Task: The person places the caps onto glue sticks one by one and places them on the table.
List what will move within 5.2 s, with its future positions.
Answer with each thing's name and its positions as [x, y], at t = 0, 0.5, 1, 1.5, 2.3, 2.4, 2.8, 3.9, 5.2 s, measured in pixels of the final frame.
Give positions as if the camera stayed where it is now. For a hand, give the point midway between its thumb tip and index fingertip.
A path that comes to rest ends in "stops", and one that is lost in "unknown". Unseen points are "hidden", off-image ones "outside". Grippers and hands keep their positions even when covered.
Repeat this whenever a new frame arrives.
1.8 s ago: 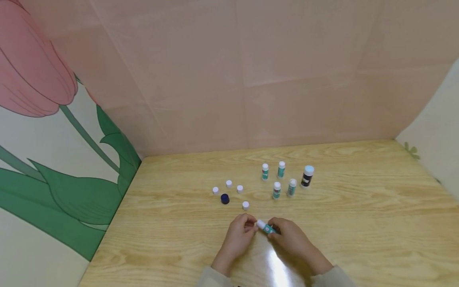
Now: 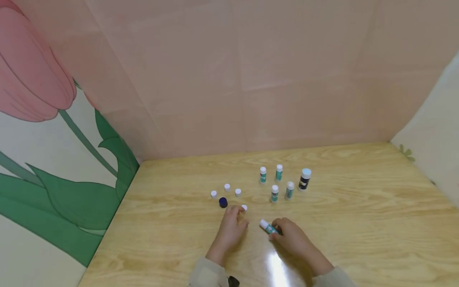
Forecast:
green and white glue stick: [275, 195] [275, 195] [275, 195] [275, 195] [275, 195] [275, 195] [275, 195] [275, 195] [270, 202]
small white cap: [245, 208] [245, 208] [245, 210] [247, 212] [247, 215] [248, 216] [247, 221] [247, 227] [244, 227]
left hand: [259, 215] [260, 213] [262, 212] [264, 212] [264, 215] [263, 216] [261, 221] [261, 227] [259, 227]
right hand: [282, 232] [282, 230] [284, 227] [286, 224] [288, 217] [288, 215] [290, 207] [287, 196] [280, 200]

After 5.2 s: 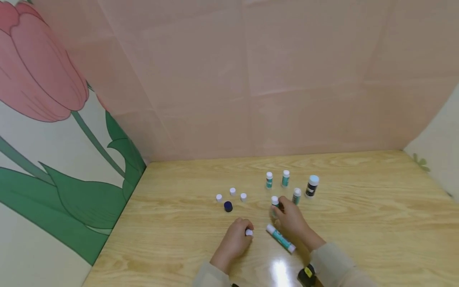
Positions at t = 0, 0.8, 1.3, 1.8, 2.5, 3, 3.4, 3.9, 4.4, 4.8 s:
green and white glue stick: [275, 208] [275, 210] [278, 213] [275, 219] [273, 224] [272, 227] stops
small white cap: [249, 233] [252, 231] [253, 225] [255, 222] [254, 221] [255, 222] stops
left hand: [264, 233] [267, 229] [266, 222] [266, 219] [265, 218] [265, 220] [266, 222] stops
right hand: [286, 206] [284, 207] [286, 210] [283, 218] [281, 224] [279, 227] stops

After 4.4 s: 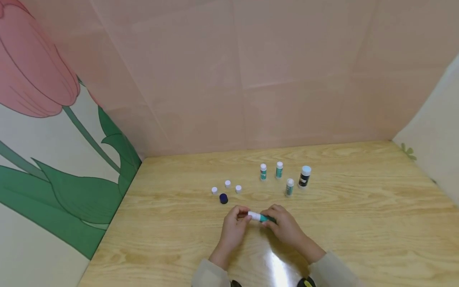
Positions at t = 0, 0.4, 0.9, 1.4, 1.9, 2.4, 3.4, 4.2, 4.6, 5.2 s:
green and white glue stick: [265, 219] [265, 220] [264, 220] [264, 219] [263, 219] [263, 219] [266, 217] [276, 213] stops
small white cap: [252, 214] [252, 216] [252, 216] [253, 216] [253, 216] [254, 215] [256, 214] [267, 208] stops
right hand: [273, 219] [273, 220] [273, 219] [272, 219] [272, 219] [272, 219] [274, 217] [284, 213] stops

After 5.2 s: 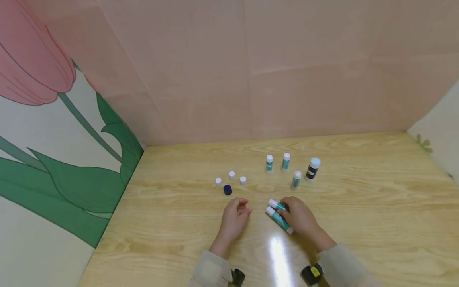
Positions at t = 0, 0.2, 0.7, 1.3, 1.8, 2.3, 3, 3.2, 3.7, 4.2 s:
left hand: [261, 205] [259, 204] [254, 202] [249, 198] [247, 195] stops
right hand: [290, 208] [291, 208] [292, 209] [292, 209] [292, 209] [292, 209] [296, 206] [300, 202] [309, 196] [315, 191]

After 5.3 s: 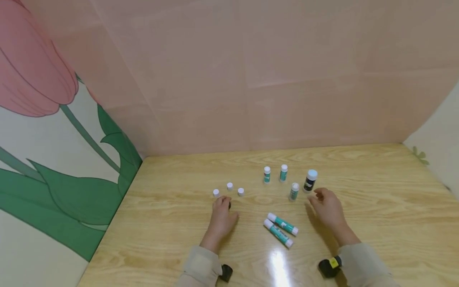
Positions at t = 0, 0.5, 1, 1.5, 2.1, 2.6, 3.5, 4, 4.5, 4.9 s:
dark blue cap: [229, 206] [230, 209] [230, 211] [230, 212] [230, 212] [231, 214] [235, 218] [240, 217] [243, 215] [244, 215]
large dark blue glue stick: [311, 181] [311, 181] [310, 181] [311, 181] [312, 184] [313, 188] [313, 196] [308, 203] [301, 204] [296, 208]
left hand: [246, 205] [245, 207] [245, 209] [244, 210] [244, 211] [246, 213] [249, 214] [252, 213] stops
right hand: [324, 193] [324, 189] [324, 184] [322, 180] [325, 181] [324, 186] [324, 192] [318, 199] [312, 203] [306, 207]

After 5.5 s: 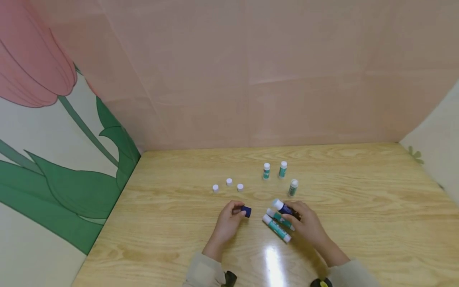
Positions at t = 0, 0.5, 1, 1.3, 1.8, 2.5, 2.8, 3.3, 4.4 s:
dark blue cap: [246, 211] [248, 213] [251, 213] [253, 214] [256, 216] [256, 218] stops
large dark blue glue stick: [286, 210] [281, 217] [278, 219] [277, 220] [275, 222] [274, 224] [273, 224] [272, 225] [266, 224]
left hand: [256, 207] [258, 209] [261, 210] [263, 210] [265, 212] [267, 214] stops
right hand: [295, 210] [289, 216] [286, 218] [285, 220] [284, 221] [283, 224] [282, 224] [280, 225] [275, 224]

